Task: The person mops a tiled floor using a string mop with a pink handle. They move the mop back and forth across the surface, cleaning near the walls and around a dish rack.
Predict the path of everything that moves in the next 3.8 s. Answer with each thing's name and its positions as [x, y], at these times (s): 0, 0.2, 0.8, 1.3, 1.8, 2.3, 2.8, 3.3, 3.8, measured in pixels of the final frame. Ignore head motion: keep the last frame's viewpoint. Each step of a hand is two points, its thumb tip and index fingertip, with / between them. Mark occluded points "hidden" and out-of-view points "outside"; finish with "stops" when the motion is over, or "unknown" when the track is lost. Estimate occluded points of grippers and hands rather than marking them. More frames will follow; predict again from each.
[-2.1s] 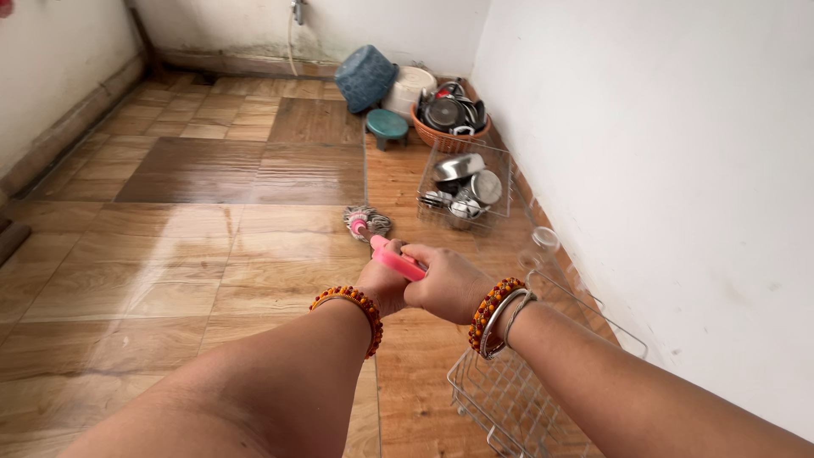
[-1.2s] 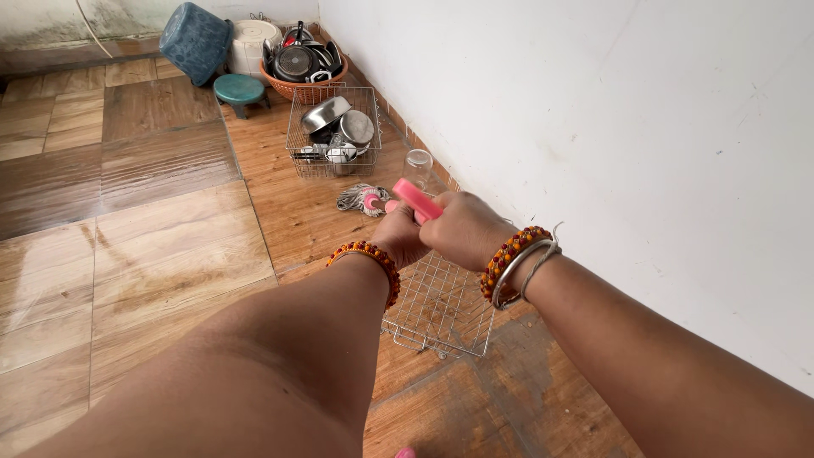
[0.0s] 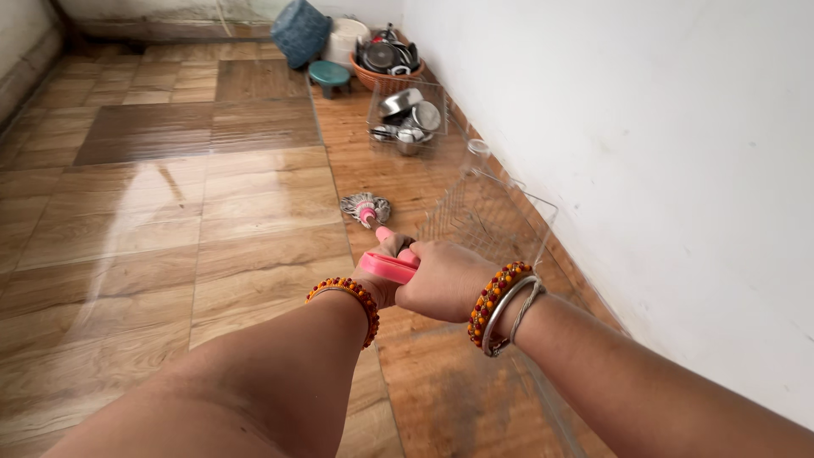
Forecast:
string mop with pink handle: [382, 234] [418, 261] [501, 327] outside outside outside [553, 329] [493, 228] [478, 167]
left hand: [406, 237]/[418, 246] [446, 301]/[447, 281] [572, 364]/[544, 347] outside outside outside/[656, 429] [588, 371]/[560, 327] [493, 290]/[463, 257] [469, 236]/[442, 212]
right hand: [411, 296]/[418, 289] [462, 333]/[465, 324] [597, 402]/[588, 401] outside outside outside [650, 450]/[605, 403] [512, 275]/[502, 263] [499, 197]/[492, 190]

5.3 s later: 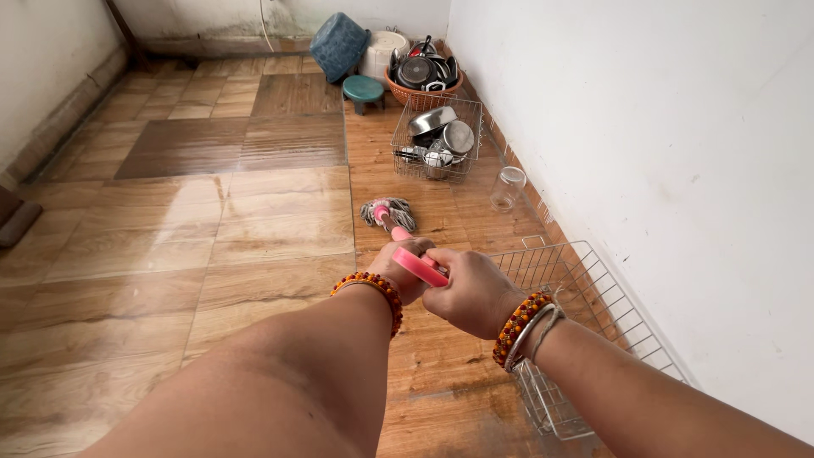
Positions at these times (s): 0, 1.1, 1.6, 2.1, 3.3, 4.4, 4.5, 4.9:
string mop with pink handle: [399, 235] [157, 227] [85, 235] [280, 251] [64, 367] outside outside [215, 420]
left hand: [431, 270]/[435, 263] [208, 229]/[210, 230] [190, 227]/[178, 214] [351, 271]/[349, 255] [142, 373]/[156, 365] outside/[176, 443] outside/[205, 452] [312, 449]/[306, 419]
right hand: [432, 292]/[431, 286] [190, 269]/[178, 257] [128, 225]/[127, 223] [304, 270]/[308, 270] outside/[50, 437] outside outside outside

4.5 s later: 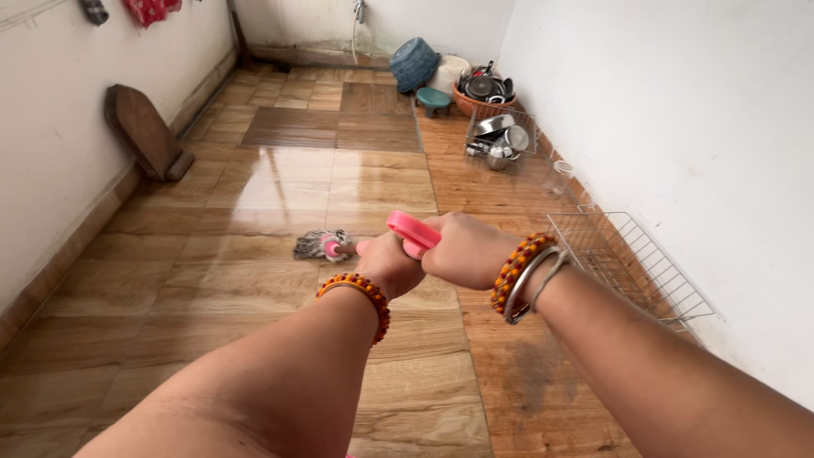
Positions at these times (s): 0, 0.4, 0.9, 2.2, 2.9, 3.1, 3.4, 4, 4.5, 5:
string mop with pink handle: [364, 247] [495, 169] [412, 182] [336, 90] [155, 128] [141, 135] [116, 120] [63, 88] outside outside
left hand: [432, 258]/[421, 252] [529, 205]/[503, 214] [447, 213]/[441, 206] [305, 94]/[306, 94] [141, 139]/[141, 136] [109, 133]/[110, 136] [91, 123]/[96, 137] outside outside outside
right hand: [412, 255]/[408, 252] [514, 193]/[524, 204] [444, 192]/[434, 191] [311, 114]/[324, 114] [175, 169]/[177, 168] [146, 172]/[142, 172] [130, 179]/[134, 183] [44, 58]/[65, 74] [30, 87]/[20, 108] outside

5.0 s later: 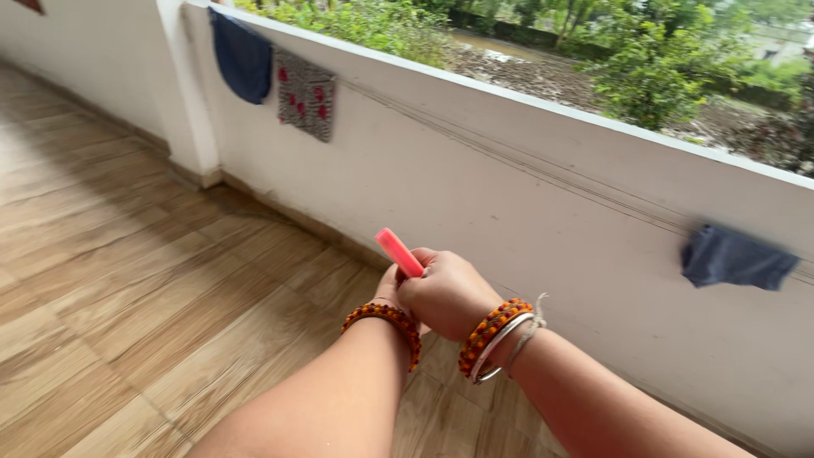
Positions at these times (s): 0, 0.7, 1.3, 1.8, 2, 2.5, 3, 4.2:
string mop with pink handle: [404, 257] [341, 278] [567, 356] outside outside outside outside outside
left hand: [417, 238]/[429, 262] [401, 282]/[398, 289] [673, 356]/[652, 352] outside outside outside [733, 428]/outside outside
right hand: [401, 283]/[396, 275] [400, 327]/[383, 309] [669, 400]/[652, 395] outside outside outside outside outside

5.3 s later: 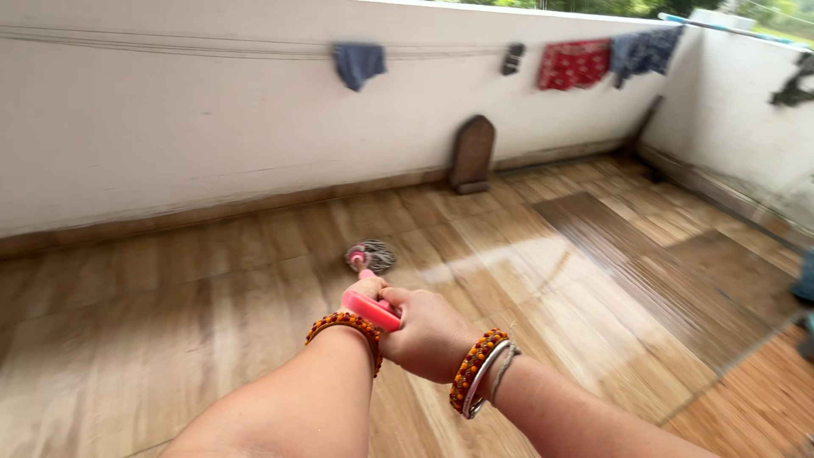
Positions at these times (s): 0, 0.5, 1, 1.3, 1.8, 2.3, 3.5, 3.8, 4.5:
string mop with pink handle: [366, 276] [183, 353] [328, 343] [490, 268] [443, 249] [379, 253] [474, 261] [434, 235] [396, 200]
left hand: [395, 265]/[393, 273] [267, 308]/[263, 314] [377, 303]/[368, 307] [488, 269]/[485, 272] [430, 272]/[446, 266] [366, 231]/[369, 240] [523, 119]/[489, 180] [463, 122]/[452, 198] [413, 205]/[396, 229]
right hand: [361, 335]/[358, 315] [262, 396]/[234, 364] [409, 382]/[392, 367] [529, 339]/[541, 347] [450, 282]/[449, 284] [413, 285]/[390, 266] [491, 246]/[498, 256] [440, 227]/[444, 237] [421, 229]/[414, 228]

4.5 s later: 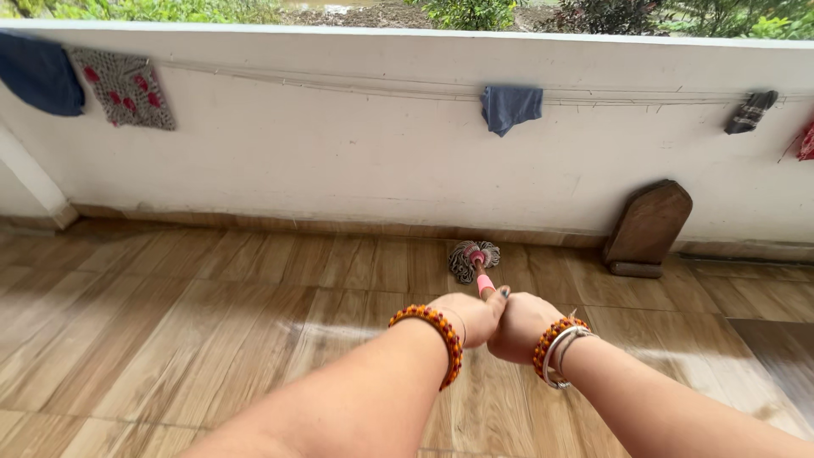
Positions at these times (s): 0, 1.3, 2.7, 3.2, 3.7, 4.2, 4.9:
string mop with pink handle: [485, 282] [348, 333] [284, 420] [311, 304] [324, 248] [307, 256] [196, 364]
left hand: [502, 296]/[478, 312] [332, 302]/[342, 324] [347, 300]/[344, 364] [327, 276]/[314, 328] [303, 256]/[295, 254] [294, 240]/[284, 252] [241, 342]/[259, 405]
right hand: [502, 331]/[496, 324] [369, 367]/[354, 351] [278, 429]/[300, 447] [319, 344]/[329, 349] [351, 271]/[351, 274] [317, 283]/[314, 282] outside/[276, 442]

